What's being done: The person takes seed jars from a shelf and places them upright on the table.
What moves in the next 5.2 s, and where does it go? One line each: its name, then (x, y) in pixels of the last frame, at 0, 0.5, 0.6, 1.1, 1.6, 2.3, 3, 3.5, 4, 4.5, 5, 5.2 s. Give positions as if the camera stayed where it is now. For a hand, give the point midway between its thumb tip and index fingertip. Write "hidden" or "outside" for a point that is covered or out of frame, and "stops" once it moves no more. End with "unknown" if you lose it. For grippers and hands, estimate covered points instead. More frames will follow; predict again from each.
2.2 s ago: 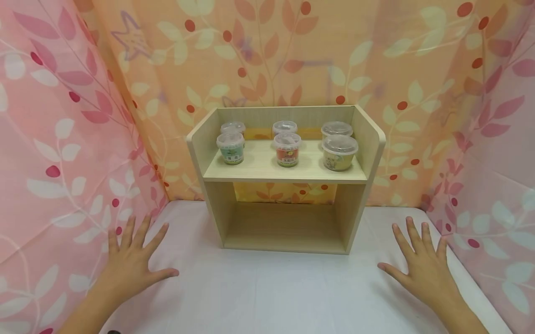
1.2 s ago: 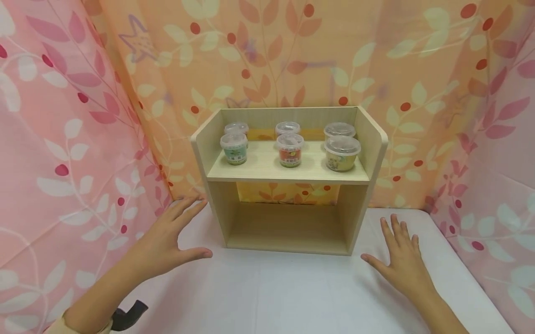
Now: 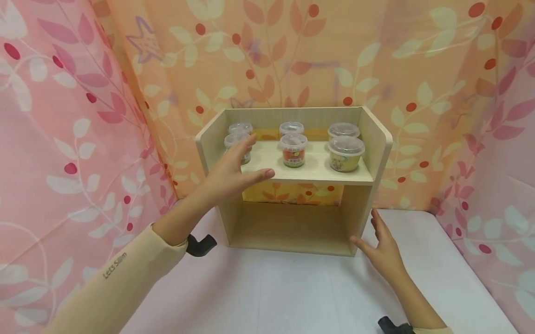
small seed jar with red label: (293, 150) (293, 150) (293, 150) (294, 150) (293, 150) (292, 152) (285, 180) (285, 201) (287, 219) (296, 235) stops
left hand: (264, 153) (280, 139) (283, 138) (292, 138) (293, 140) (292, 141) (282, 173) (282, 198) (286, 219) (294, 235) (294, 239) (293, 239)
right hand: (364, 225) (363, 221) (363, 221) (357, 226) (355, 229) stops

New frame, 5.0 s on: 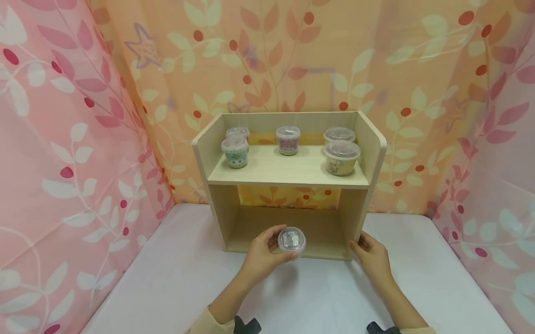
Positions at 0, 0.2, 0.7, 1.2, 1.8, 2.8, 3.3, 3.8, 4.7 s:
small seed jar with red label: (292, 241) (290, 242) (291, 251) (291, 258) stops
left hand: (291, 242) (290, 242) (291, 250) (291, 257) (290, 257) (286, 196) (282, 140) (285, 125) (284, 128)

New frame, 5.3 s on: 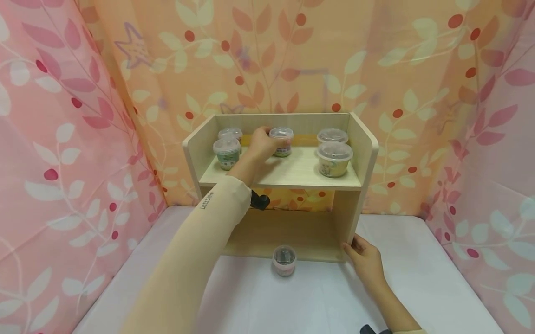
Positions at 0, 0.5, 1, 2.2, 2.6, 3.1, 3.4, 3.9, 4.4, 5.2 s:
small seed jar with purple label: (282, 142) (282, 141) (279, 139) (279, 175) (282, 200) (280, 225) (277, 236) (278, 258) (282, 276) (282, 284)
left hand: (281, 136) (281, 132) (279, 131) (278, 171) (280, 198) (278, 223) (276, 236) (279, 259) (284, 278) (284, 287)

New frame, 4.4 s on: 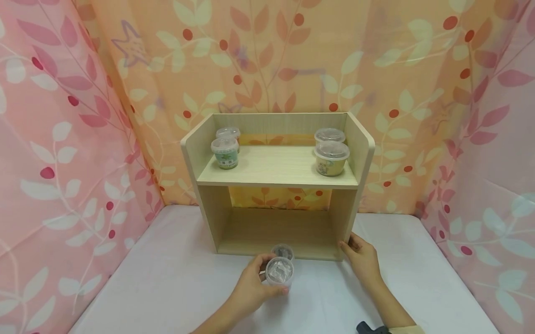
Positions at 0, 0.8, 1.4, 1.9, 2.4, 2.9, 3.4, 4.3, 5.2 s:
small seed jar with purple label: (279, 274) (280, 282) stops
left hand: (281, 276) (281, 285) (282, 287) (279, 283) (266, 262) (242, 232) (228, 203) (217, 152) (223, 146)

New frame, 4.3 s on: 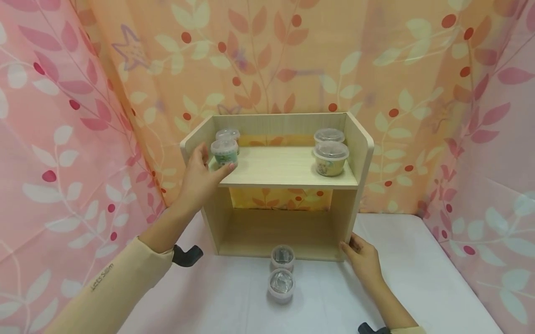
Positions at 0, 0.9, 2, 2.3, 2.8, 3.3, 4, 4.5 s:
small seed jar with green label: (225, 153) (225, 154) (223, 168) (219, 180) (218, 205) (226, 225) (237, 240) (237, 251)
left hand: (216, 153) (223, 147) (222, 162) (217, 174) (219, 202) (224, 225) (236, 241) (236, 251)

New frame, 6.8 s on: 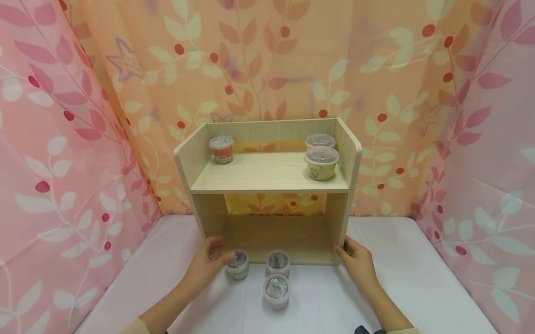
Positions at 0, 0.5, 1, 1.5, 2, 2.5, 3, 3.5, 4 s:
left hand: (227, 247) (221, 221) (217, 171) (214, 142) (217, 139) (224, 141) (221, 141) (221, 137) (220, 135)

